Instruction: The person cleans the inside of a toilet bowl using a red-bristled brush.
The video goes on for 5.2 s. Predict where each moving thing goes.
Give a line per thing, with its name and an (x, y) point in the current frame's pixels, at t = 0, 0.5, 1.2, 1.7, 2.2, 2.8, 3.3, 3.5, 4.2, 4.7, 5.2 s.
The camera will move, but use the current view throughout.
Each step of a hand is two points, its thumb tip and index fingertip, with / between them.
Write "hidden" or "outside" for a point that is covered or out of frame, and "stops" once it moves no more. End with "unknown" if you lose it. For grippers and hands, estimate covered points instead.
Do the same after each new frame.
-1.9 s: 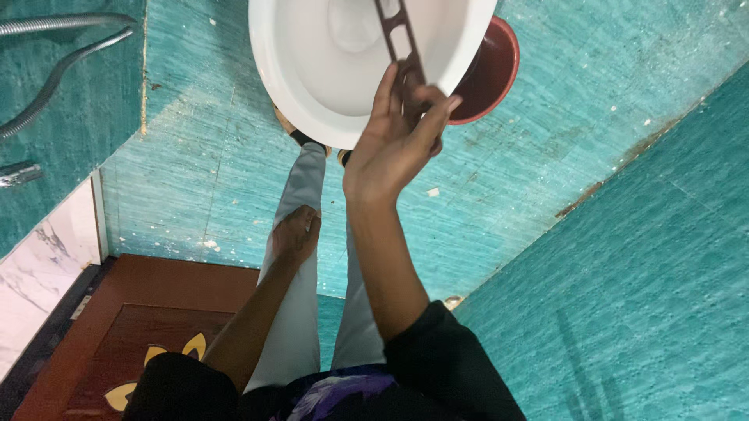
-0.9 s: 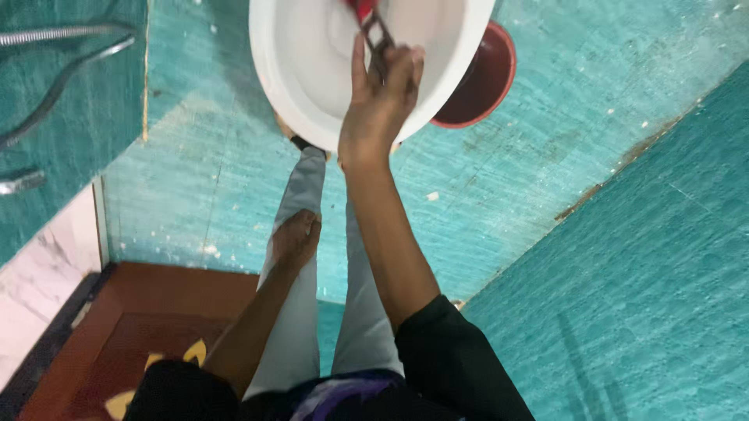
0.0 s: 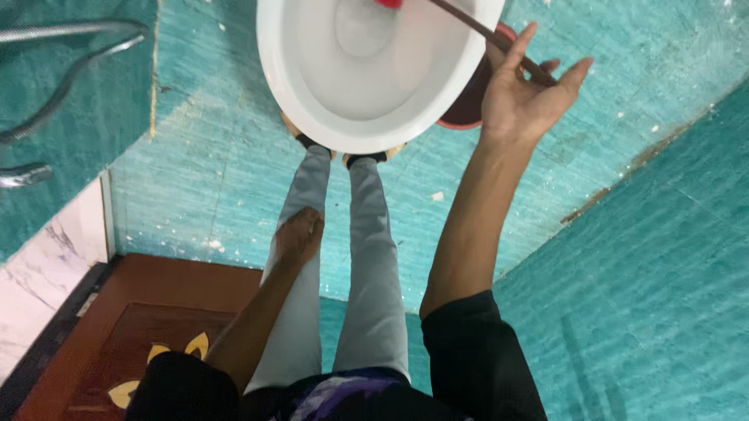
red-bristled toilet brush with brown handle: (459, 15) (472, 9) (456, 26) (365, 60) (390, 141) (374, 131) (390, 141) (389, 124) (392, 129) (408, 126) (364, 136)
left hand: (318, 219)/(316, 218) (317, 218)/(315, 216) (319, 219)/(317, 216) (320, 220)/(316, 217) (322, 219)/(316, 218) (402, 190)/(403, 153) (427, 180)/(401, 183) (426, 166)/(406, 170) (427, 160)/(403, 171) (453, 163)/(425, 170) (396, 180)/(377, 178)
right hand: (579, 58)/(535, 54) (579, 56)/(548, 51) (559, 76)/(530, 84) (422, 121)/(386, 114) (385, 203)/(393, 193) (358, 207)/(386, 184) (351, 278)/(385, 244) (355, 271)/(385, 241) (354, 265)/(383, 241) (354, 264)/(381, 243) (354, 206)/(365, 212)

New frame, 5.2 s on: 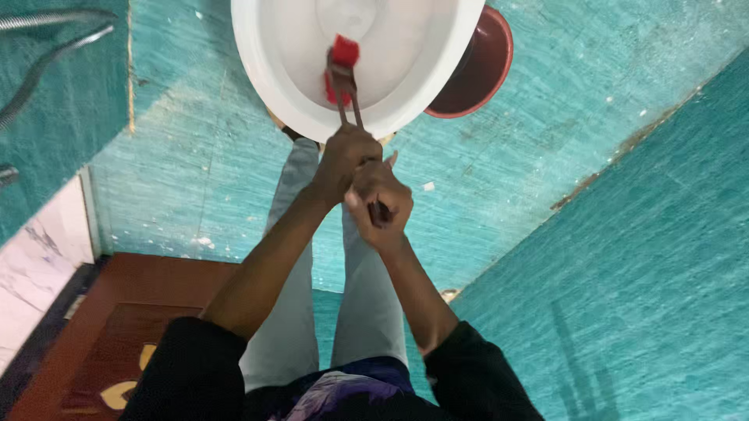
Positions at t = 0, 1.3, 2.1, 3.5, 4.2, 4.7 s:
red-bristled toilet brush with brown handle: (353, 123) (322, 72) (316, 80) (308, 88) (308, 86) (360, 98)
left hand: (388, 168)/(369, 167) (351, 130)/(351, 108) (327, 125)/(325, 110) (337, 117)/(321, 84) (352, 122)/(320, 126) (387, 119)/(376, 109)
right hand: (345, 196)/(356, 201) (333, 169)/(320, 158) (287, 167)/(316, 129) (299, 152)/(308, 128) (329, 166)/(327, 140) (312, 172)/(325, 137)

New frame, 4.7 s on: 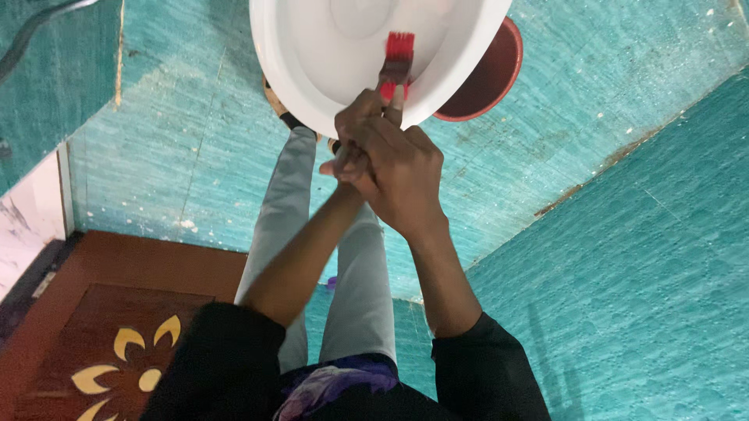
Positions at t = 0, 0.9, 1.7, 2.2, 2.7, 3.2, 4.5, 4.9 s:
red-bristled toilet brush with brown handle: (382, 103) (473, 47) (476, 95) (417, 137) (371, 118) (389, 68) (417, 129) (359, 117)
left hand: (404, 125)/(393, 114) (518, 114)/(514, 94) (538, 117)/(507, 110) (468, 188)/(457, 169) (422, 153)/(390, 150) (433, 133)/(408, 143) (466, 187)/(424, 180) (405, 172)/(368, 166)
right hand: (332, 174)/(348, 140) (541, 167)/(519, 140) (503, 206)/(545, 173) (474, 218)/(469, 199) (384, 160)/(387, 193) (338, 167)/(350, 162) (405, 223)/(429, 243) (453, 184)/(423, 215)

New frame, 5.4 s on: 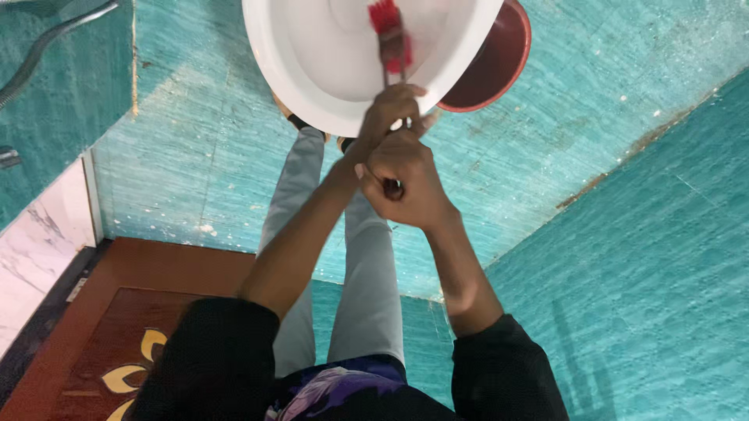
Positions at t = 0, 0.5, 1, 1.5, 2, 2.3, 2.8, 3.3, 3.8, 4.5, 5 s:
red-bristled toilet brush with brown handle: (394, 84) (367, 118) (373, 113) (351, 109) (362, 88) (400, 79) (343, 100) (336, 108) (321, 100) (394, 58) (396, 108)
left hand: (427, 123)/(411, 125) (412, 157)/(387, 158) (413, 134)/(378, 140) (397, 147)/(373, 142) (393, 127)/(382, 123) (426, 116)/(412, 108) (367, 151)/(355, 142) (350, 171)/(349, 166) (337, 163)/(340, 161) (377, 55)/(359, 33) (425, 113)/(393, 64)
right hand: (364, 167)/(395, 181) (440, 169)/(440, 206) (348, 189)/(378, 208) (396, 179)/(390, 208) (358, 148)/(375, 173) (354, 190)/(367, 193) (350, 182)/(342, 167) (360, 207)/(366, 180) (346, 207)/(347, 169) (395, 141)/(403, 119) (370, 216)/(387, 192)

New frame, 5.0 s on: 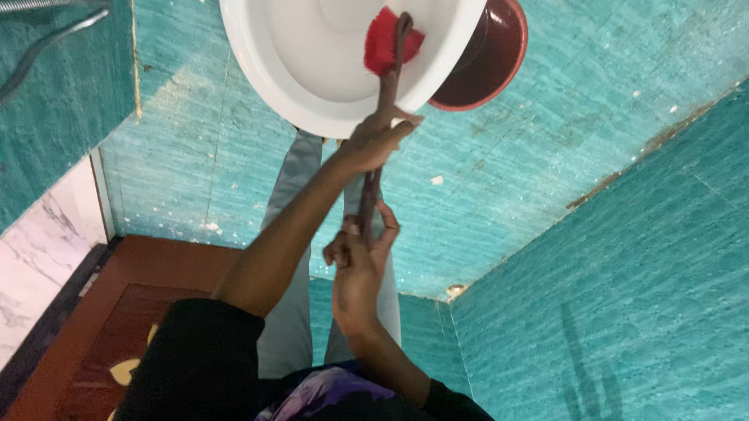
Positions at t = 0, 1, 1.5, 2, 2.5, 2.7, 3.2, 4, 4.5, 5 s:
red-bristled toilet brush with brown handle: (384, 117) (386, 108) (315, 164) (322, 158) (368, 147) (385, 136) (337, 143) (350, 100) (308, 147) (333, 111)
left hand: (415, 120)/(385, 70) (397, 86)/(393, 54) (343, 142)/(334, 128) (360, 144)/(345, 131) (402, 136)/(384, 118) (416, 125)/(397, 94) (378, 152)/(352, 148) (294, 224)/(285, 209) (299, 223)/(281, 215) (294, 220)/(279, 216)
right hand: (354, 228)/(374, 202) (330, 180)/(337, 184) (238, 248)/(281, 247) (264, 251)/(291, 247) (343, 220)/(357, 231) (342, 247)/(365, 246) (332, 224)/(343, 234) (404, 161)/(385, 181) (288, 243)/(311, 252) (296, 195)/(329, 210)

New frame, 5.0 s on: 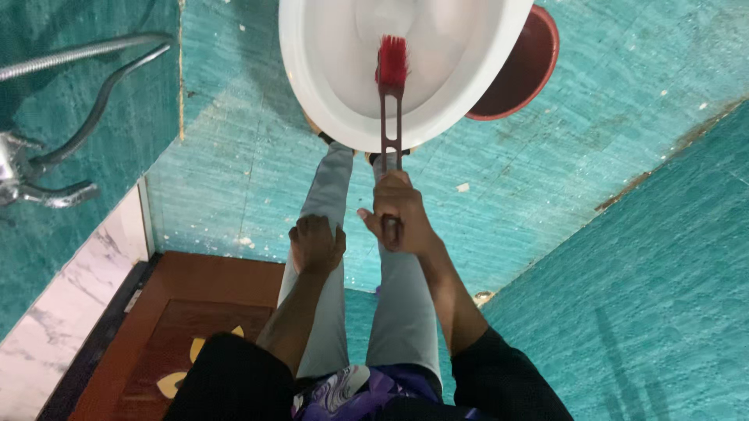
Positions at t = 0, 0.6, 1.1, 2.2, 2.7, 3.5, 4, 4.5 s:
red-bristled toilet brush with brown handle: (391, 131) (378, 130) (359, 126) (361, 103) (362, 67) (382, 115) (378, 74) (415, 145)
right hand: (357, 210)/(387, 223) (350, 216)/(369, 229) (310, 195)/(320, 211) (328, 184)/(365, 194) (395, 113)/(371, 105) (354, 192)/(387, 197) (427, 144)/(395, 148) (384, 234)/(426, 238)

